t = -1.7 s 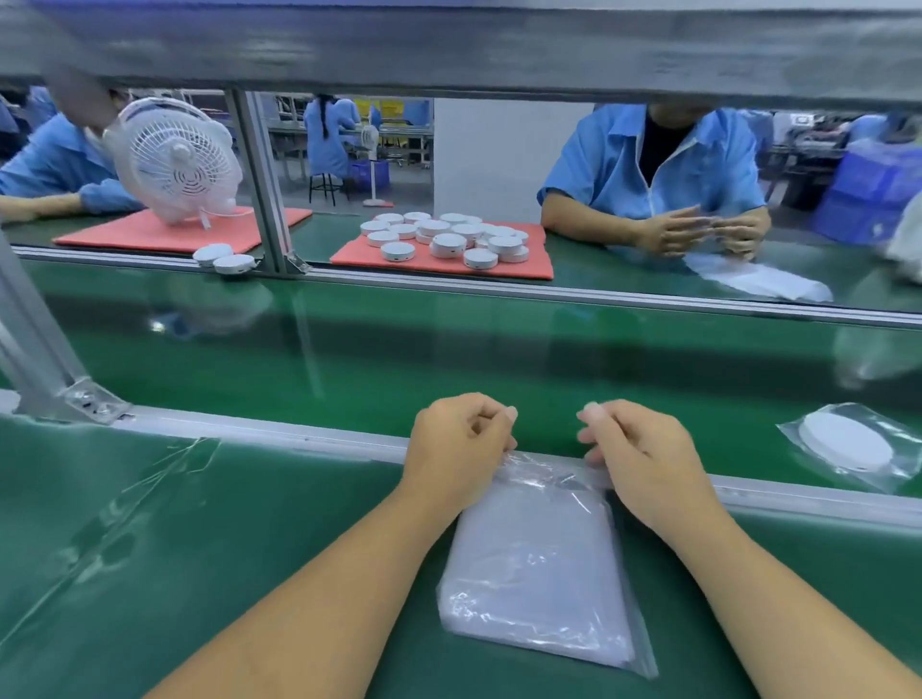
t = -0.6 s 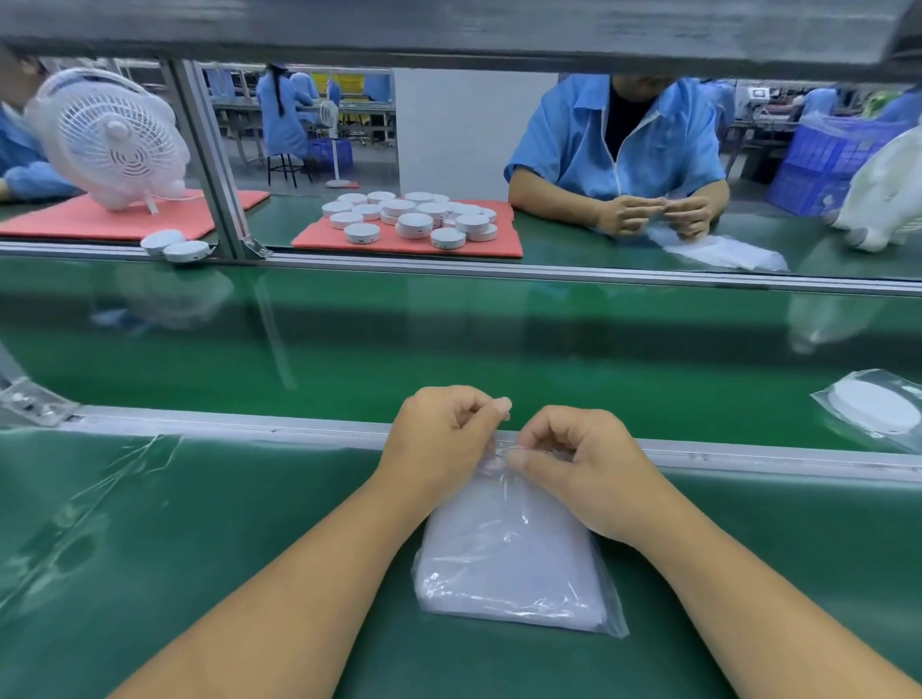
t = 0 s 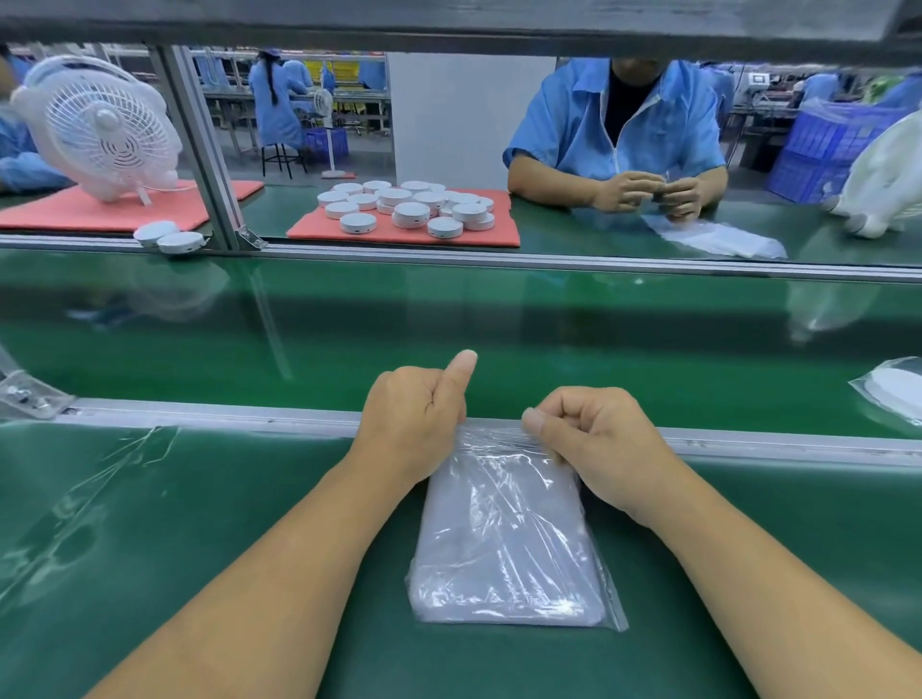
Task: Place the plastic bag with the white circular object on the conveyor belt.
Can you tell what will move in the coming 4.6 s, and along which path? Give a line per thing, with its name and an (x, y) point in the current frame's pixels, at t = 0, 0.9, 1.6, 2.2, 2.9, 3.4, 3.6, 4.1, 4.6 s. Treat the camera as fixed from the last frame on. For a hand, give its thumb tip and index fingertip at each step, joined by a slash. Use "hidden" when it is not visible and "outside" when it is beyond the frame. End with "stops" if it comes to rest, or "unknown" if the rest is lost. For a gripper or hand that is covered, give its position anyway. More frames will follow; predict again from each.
pack of clear plastic bags: (507, 529) (522, 523) (514, 516) (503, 523) (486, 523) (484, 522) (489, 512) (489, 508) (496, 516)
left hand: (467, 348)/(454, 426) (530, 428)/(512, 442) (494, 403)/(472, 431) (487, 370)/(422, 425) (473, 369)/(445, 405) (469, 446)/(453, 440) (475, 400)/(451, 419) (470, 379)/(472, 389) (491, 373)/(498, 383)
right hand: (521, 416)/(539, 444) (531, 422)/(546, 446) (543, 407)/(556, 441) (536, 418)/(541, 438) (549, 413)/(536, 435) (523, 444)/(525, 437) (539, 408)/(533, 407) (517, 431)/(499, 412) (512, 457)/(522, 435)

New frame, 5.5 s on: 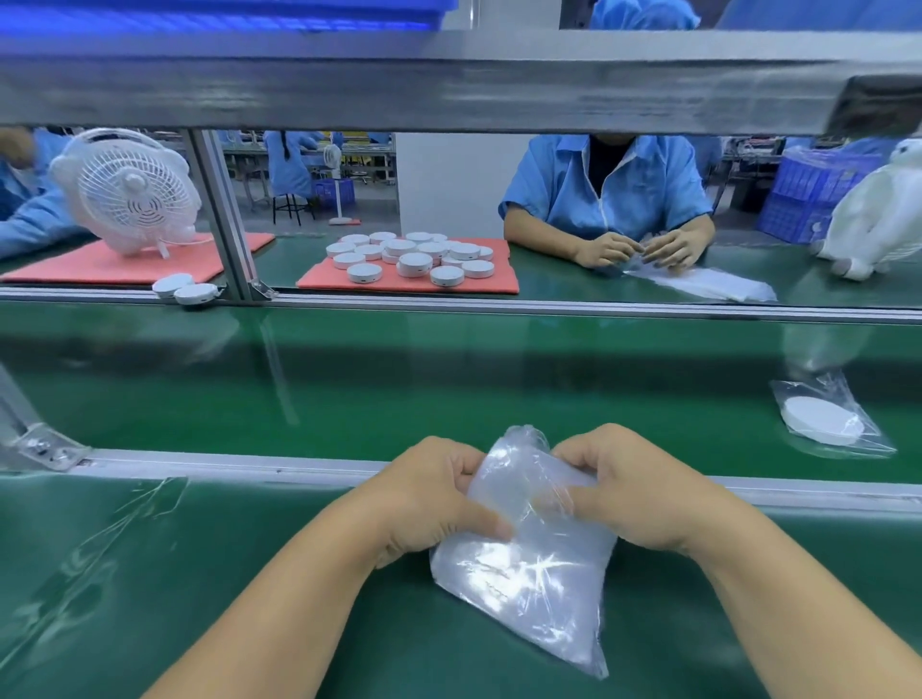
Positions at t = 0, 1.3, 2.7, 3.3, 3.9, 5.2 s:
pack of clear plastic bags: (529, 548) (541, 520) (499, 570) (499, 579) stops
left hand: (502, 538)/(514, 508) (468, 602)/(459, 591) (485, 490)/(481, 451) (456, 429)/(444, 424) (444, 436)/(443, 456) (440, 431)/(434, 456)
right hand: (541, 500)/(579, 499) (566, 465)/(563, 468) (518, 496)/(504, 423) (563, 431)/(561, 446) (568, 455)/(564, 477) (565, 452)/(571, 468)

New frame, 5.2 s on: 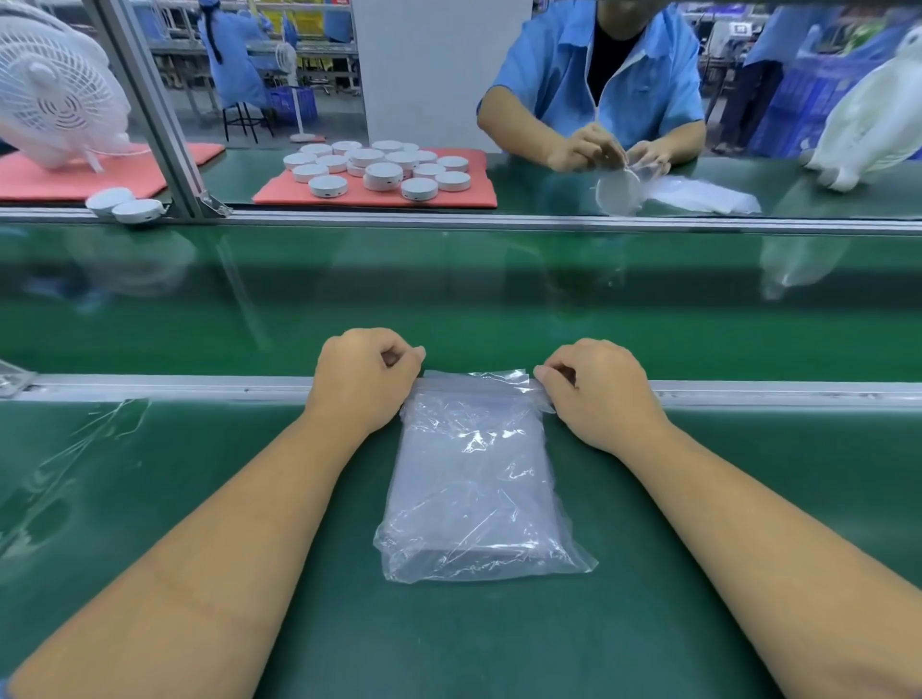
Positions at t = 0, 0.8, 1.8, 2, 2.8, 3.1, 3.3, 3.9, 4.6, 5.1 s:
pack of clear plastic bags: (474, 483) (474, 483) (474, 483) (474, 483) (476, 487) (477, 483) (478, 483) (476, 481) (473, 493) (475, 505)
left hand: (413, 346)/(408, 371) (415, 346)/(410, 370) (414, 347)/(407, 373) (416, 348)/(407, 374) (422, 351)/(422, 368) (449, 353)/(436, 365) (451, 379)/(437, 373) (452, 350)/(442, 377) (464, 375)/(462, 369) (433, 364)/(430, 375)
right hand: (541, 363)/(547, 378) (541, 366)/(548, 381) (540, 367)/(546, 383) (540, 368)/(547, 385) (515, 395)/(500, 383) (520, 379)/(515, 386) (519, 372)/(519, 387) (509, 384)/(506, 383) (502, 383)/(495, 391) (519, 387)/(517, 385)

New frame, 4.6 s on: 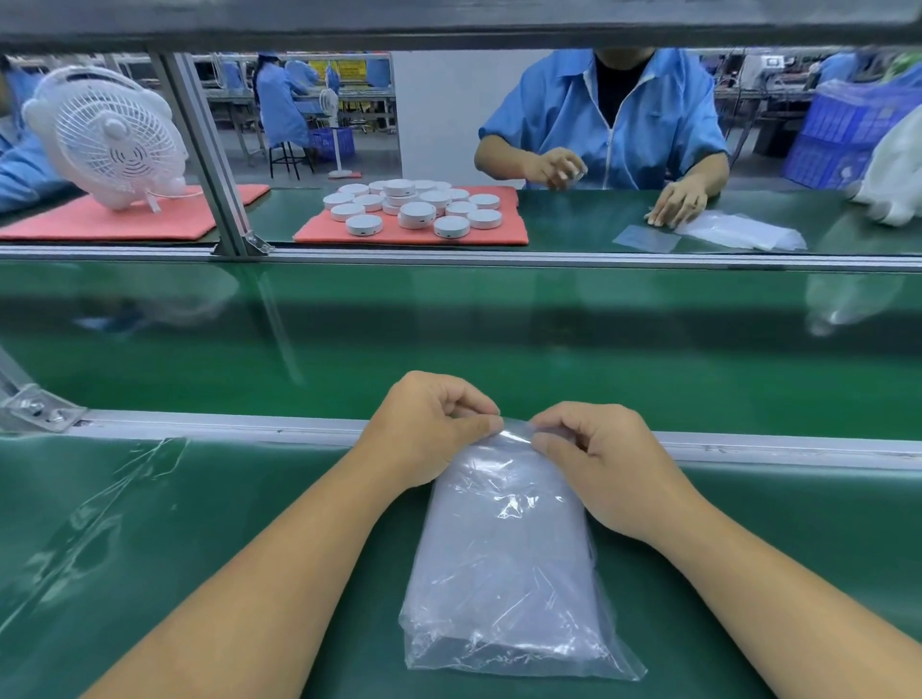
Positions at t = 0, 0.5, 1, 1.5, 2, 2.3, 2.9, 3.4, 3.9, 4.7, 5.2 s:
left hand: (498, 422)/(496, 417) (466, 409)/(462, 421) (458, 396)/(451, 419) stops
right hand: (537, 433)/(531, 442) (555, 437)/(553, 434) (589, 424)/(584, 432) stops

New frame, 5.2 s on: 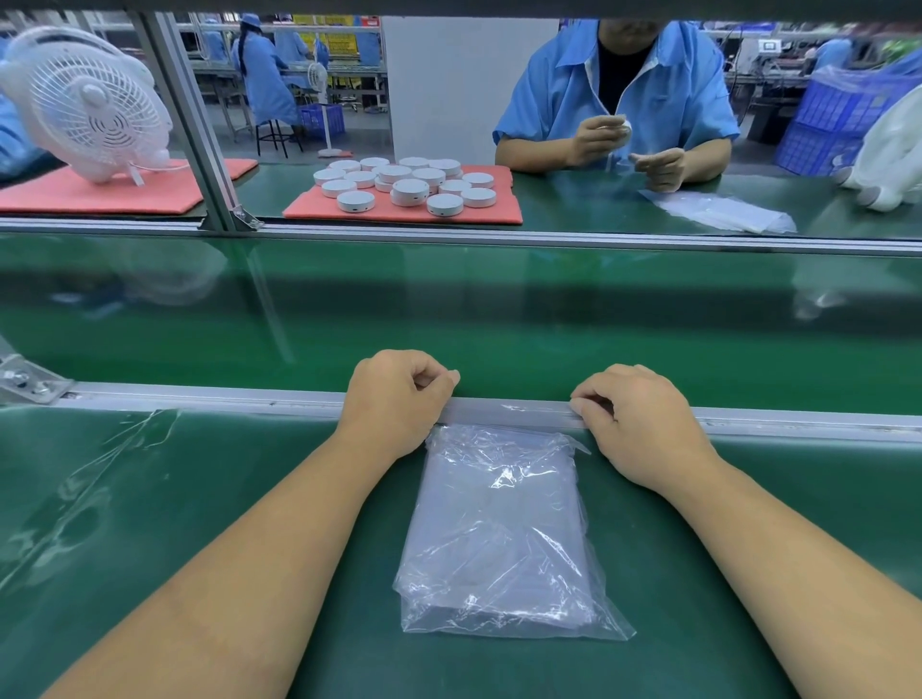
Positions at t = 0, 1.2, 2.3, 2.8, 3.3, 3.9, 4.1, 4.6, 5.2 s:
left hand: (449, 370)/(444, 393) (450, 369)/(444, 393) (450, 370)/(445, 395) (450, 370)/(444, 394) (449, 370)/(443, 394) (446, 392)/(445, 406) (447, 388)/(441, 405) (451, 383)/(445, 373) (398, 363)/(390, 351)
right hand: (581, 396)/(576, 407) (581, 397)/(575, 406) (581, 396)/(576, 407) (583, 395)/(576, 406) (582, 396)/(577, 407) (577, 397)/(577, 393) (577, 397)/(576, 394) (572, 393)/(572, 403) (568, 396)/(575, 383)

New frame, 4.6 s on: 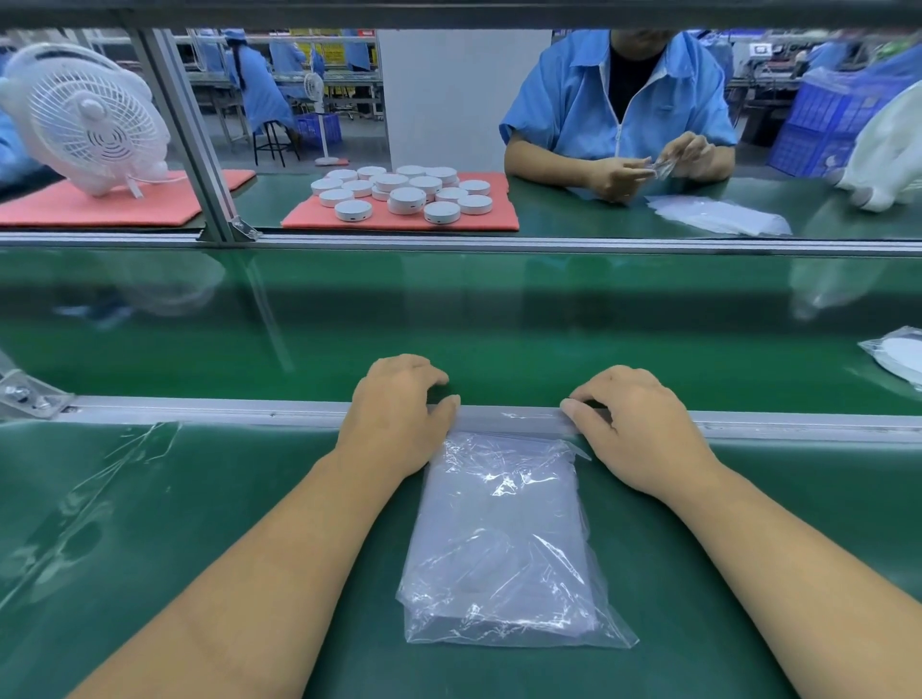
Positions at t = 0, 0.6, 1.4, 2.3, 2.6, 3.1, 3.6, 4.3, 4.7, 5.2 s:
left hand: (451, 391)/(444, 380) (398, 372)/(389, 360) (409, 378)/(400, 365) (409, 378)/(404, 372) (408, 377)/(402, 367) (406, 377)/(402, 378) (406, 379)/(399, 370) (406, 379)/(396, 367) (405, 381)/(402, 377) (407, 379)/(403, 374)
right hand: (571, 399)/(572, 409) (567, 402)/(574, 389) (561, 387)/(576, 394) (559, 389)/(569, 382) (560, 388)/(567, 374) (560, 388)/(569, 387) (559, 388)/(569, 383) (561, 388)/(568, 384) (561, 391)/(571, 388) (560, 389)/(570, 378)

